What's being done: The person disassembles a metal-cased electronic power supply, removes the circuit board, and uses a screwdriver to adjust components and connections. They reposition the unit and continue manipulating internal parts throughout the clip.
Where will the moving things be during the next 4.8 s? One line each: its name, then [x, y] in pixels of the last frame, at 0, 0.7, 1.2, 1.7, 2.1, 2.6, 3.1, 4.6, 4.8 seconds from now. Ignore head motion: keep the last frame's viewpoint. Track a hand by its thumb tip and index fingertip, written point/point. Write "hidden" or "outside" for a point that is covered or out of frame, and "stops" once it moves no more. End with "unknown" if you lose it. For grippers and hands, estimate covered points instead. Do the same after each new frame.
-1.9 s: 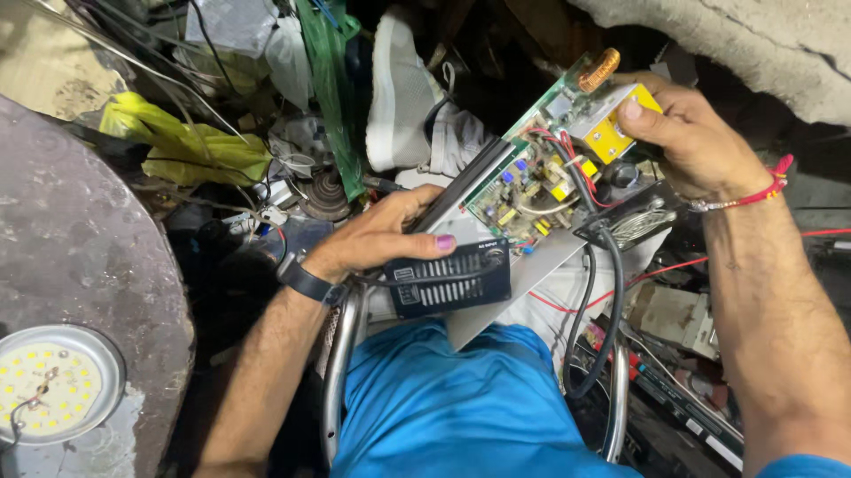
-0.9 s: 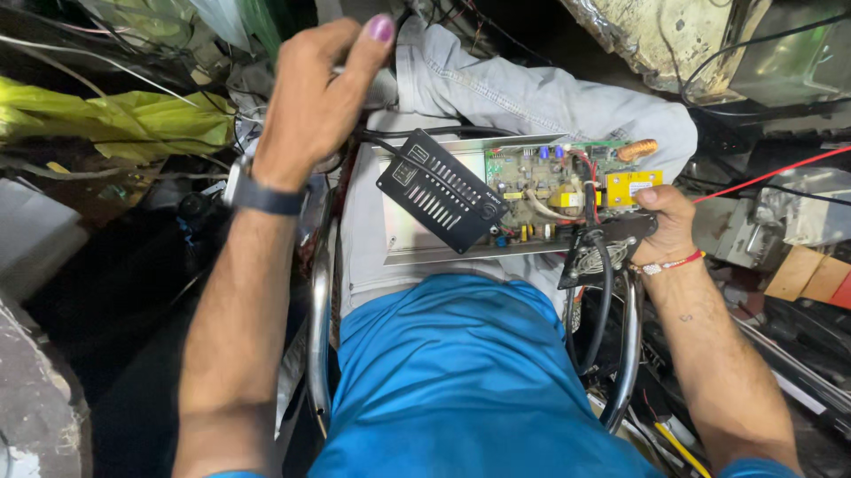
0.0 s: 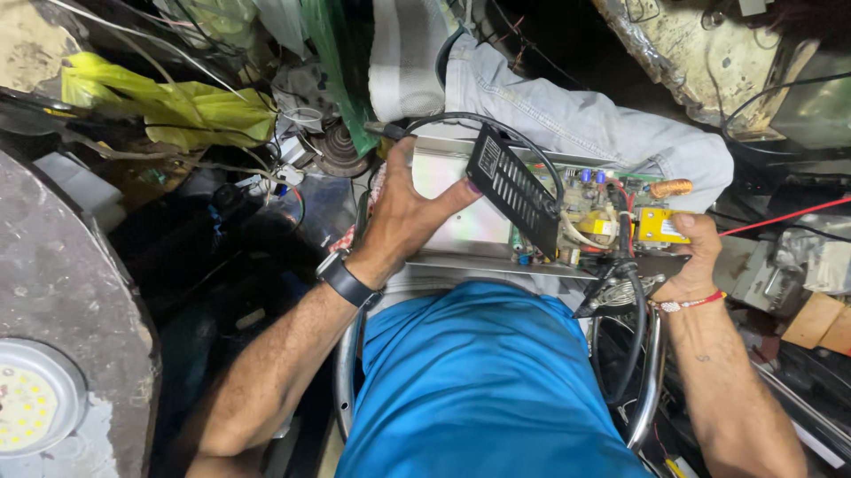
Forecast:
metal power supply case: [485, 210] [475, 229] [488, 216] [499, 219] [498, 214] [499, 215] [484, 217] [483, 254] [483, 257]
circuit board with wired black end panels: [594, 219] [560, 233] [543, 215] [548, 222] [552, 216] [547, 214] [528, 217] [496, 246] [498, 249]
left hand: [477, 188]/[417, 136] [471, 201]/[431, 150] [440, 190]/[410, 148] [443, 198]/[411, 159] [447, 197]/[407, 150] [454, 194]/[412, 164] [439, 177]/[424, 149] [413, 212]/[449, 173] [417, 211]/[450, 173]
right hand: [684, 212]/[645, 195] [665, 202]/[608, 210] [617, 285]/[610, 245] [713, 226]/[699, 231] [683, 318]/[716, 303] [619, 247]/[601, 237] [578, 238]/[591, 215] [558, 258]/[583, 213] [550, 256]/[578, 209]

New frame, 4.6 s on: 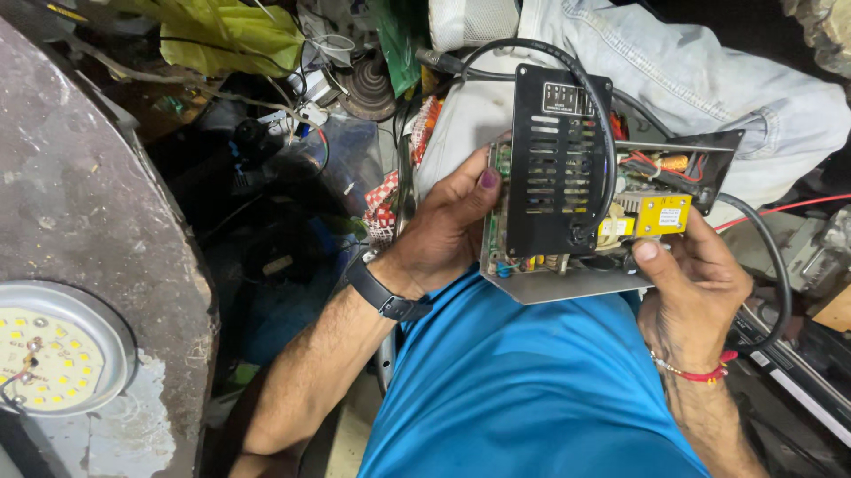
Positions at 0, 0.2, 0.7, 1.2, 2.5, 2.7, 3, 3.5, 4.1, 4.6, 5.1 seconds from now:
metal power supply case: [578, 226] [577, 228] [572, 224] [573, 222] [556, 143] [568, 127] [577, 127] stops
circuit board with wired black end panels: [598, 216] [600, 220] [591, 215] [594, 216] [563, 138] [575, 121] [588, 117] stops
small screw: hidden hidden hidden hidden hidden hidden outside hidden hidden hidden [589, 195]
left hand: [496, 174]/[533, 136] [499, 174]/[531, 138] [477, 165]/[523, 154] [479, 167]/[527, 163] [492, 1]/[518, 35] outside/[493, 21] [407, 15]/[415, 34] unknown
right hand: [639, 242]/[670, 195] [631, 239]/[665, 190] [631, 236]/[668, 187] [632, 235]/[669, 188] [562, 242]/[609, 175] [575, 267]/[608, 204] [662, 315]/[640, 271] outside unknown

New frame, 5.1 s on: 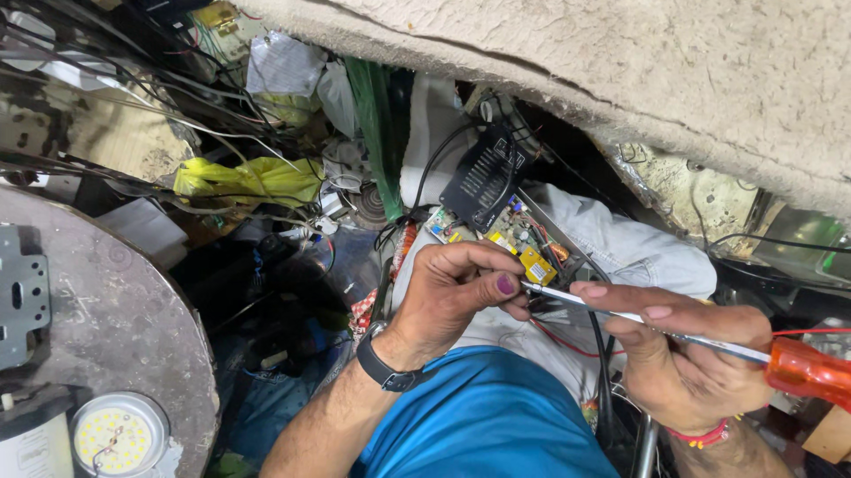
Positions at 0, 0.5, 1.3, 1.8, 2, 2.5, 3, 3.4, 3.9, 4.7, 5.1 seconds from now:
metal power supply case: [503, 244] [503, 244] [503, 244] [502, 239] [503, 240] [495, 230] stops
circuit board with wired black end panels: [505, 242] [505, 242] [505, 242] [501, 230] [499, 226] [485, 214] [484, 214] [486, 214] [481, 209] stops
red-handled screwdriver: [769, 360] [752, 336] [706, 294] [625, 275] [588, 259] [527, 251] [524, 246] [534, 236] [516, 225] [518, 218] [508, 220]
small screw: [527, 284] [536, 285] [517, 269] [488, 243] hidden hidden hidden hidden hidden hidden hidden
left hand: [508, 280]/[516, 272] [508, 280]/[516, 269] [498, 290]/[501, 237] [410, 214]/[408, 197] [442, 238]/[407, 199] [459, 246]/[404, 195] [458, 246]/[405, 193] [457, 245]/[414, 194] stops
right hand: [629, 311]/[671, 300] [620, 293]/[625, 286] [599, 282]/[625, 279] [535, 260]/[554, 250] [506, 251]/[517, 238] [457, 233]/[461, 224] [456, 229]/[460, 220] [463, 225]/[468, 215] [444, 220]/[455, 208] [458, 217]/[457, 205] [447, 220]/[453, 209]

